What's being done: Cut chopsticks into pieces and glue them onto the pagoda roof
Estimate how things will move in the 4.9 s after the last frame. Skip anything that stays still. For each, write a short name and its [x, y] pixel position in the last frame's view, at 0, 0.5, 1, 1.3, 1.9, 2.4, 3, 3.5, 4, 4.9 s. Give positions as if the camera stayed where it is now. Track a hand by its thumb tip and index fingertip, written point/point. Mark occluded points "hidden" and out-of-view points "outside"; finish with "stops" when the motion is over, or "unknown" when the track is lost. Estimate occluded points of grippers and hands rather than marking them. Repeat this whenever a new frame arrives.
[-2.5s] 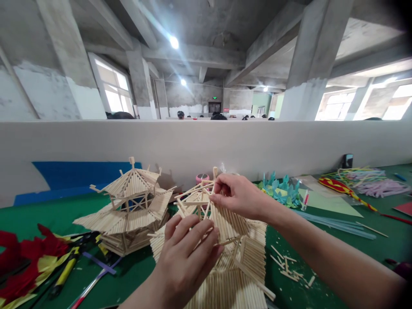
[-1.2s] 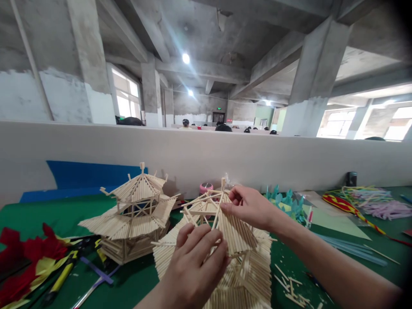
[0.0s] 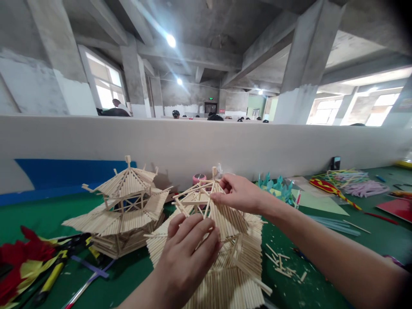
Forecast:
left hand: [214, 237]/[222, 237] [215, 236]/[221, 236] [214, 239]/[221, 237] [215, 238]/[221, 236] [209, 199]/[207, 216] [221, 206]/[215, 216] [223, 206]/[214, 216] [223, 203]/[217, 214] [218, 201]/[215, 212] [210, 213]/[206, 208]
right hand: [213, 196]/[225, 194] [211, 194]/[224, 193] [211, 194]/[224, 194] [211, 193]/[223, 194] [212, 194]/[224, 194] [214, 194]/[225, 194] [214, 195]/[224, 194] [213, 195]/[223, 193] [214, 192]/[224, 194] [228, 190]/[231, 195]

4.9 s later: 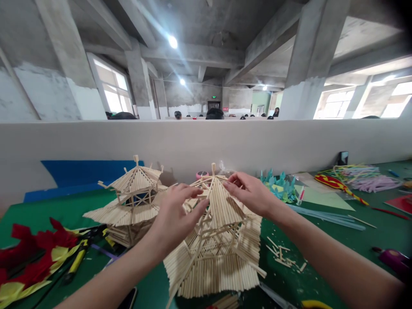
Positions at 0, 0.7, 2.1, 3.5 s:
left hand: [208, 203]/[205, 199] [206, 232]/[217, 223] [207, 233]/[216, 221] [192, 253]/[197, 255]
right hand: [225, 183]/[229, 189] [232, 208]/[227, 195] [231, 207]/[227, 194] [288, 222]/[289, 217]

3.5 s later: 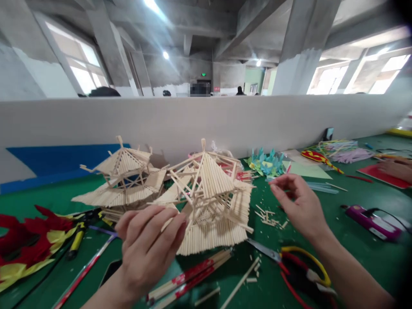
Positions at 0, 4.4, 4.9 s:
long wooden chopstick: [241, 282] hidden [192, 212]
right hand: [272, 188]/[273, 184] [207, 179]/[196, 173] [212, 181]/[192, 175]

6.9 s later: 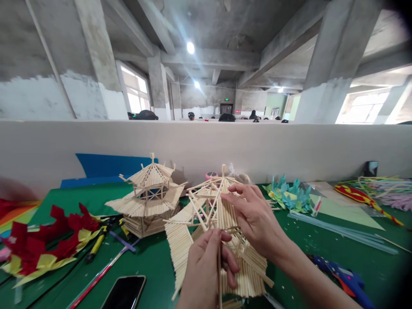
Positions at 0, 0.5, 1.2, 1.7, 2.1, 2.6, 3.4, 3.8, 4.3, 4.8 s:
right hand: [237, 208]/[220, 197] [233, 208]/[216, 200] [235, 207]/[219, 196] [235, 213]/[217, 203] [238, 207]/[222, 196] [232, 208]/[215, 201] [234, 210]/[215, 202] [234, 210]/[215, 202] [242, 202]/[227, 189] [242, 203]/[227, 190]

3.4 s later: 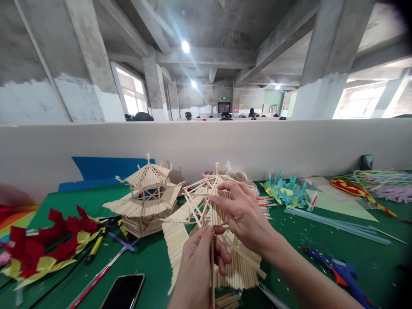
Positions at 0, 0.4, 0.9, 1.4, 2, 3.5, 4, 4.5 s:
long wooden chopstick: [212, 252] [213, 252] [212, 251] [212, 253] [211, 252] outside outside [204, 304]
scissors with red and yellow handles: [274, 300] [274, 300] [274, 300] [274, 300] [274, 300] outside outside outside
left hand: [215, 226]/[226, 233] [215, 226]/[224, 234] [214, 226]/[224, 235] [215, 226]/[224, 236] [217, 224]/[224, 234] outside unknown
right hand: [226, 207]/[208, 200] [227, 207]/[209, 200] [234, 199]/[219, 187] [234, 199]/[219, 188] [234, 201]/[219, 189] outside outside outside

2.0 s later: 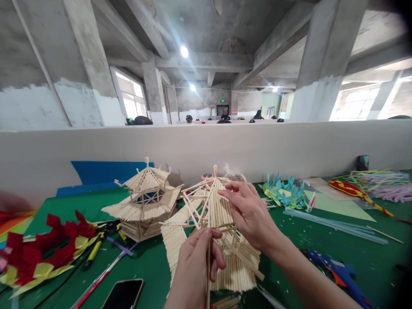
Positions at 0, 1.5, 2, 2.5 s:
long wooden chopstick: [209, 254] outside outside [203, 306]
scissors with red and yellow handles: [273, 300] outside outside outside
left hand: [215, 226]/[222, 236] outside unknown
right hand: [232, 203]/[217, 192] outside outside outside

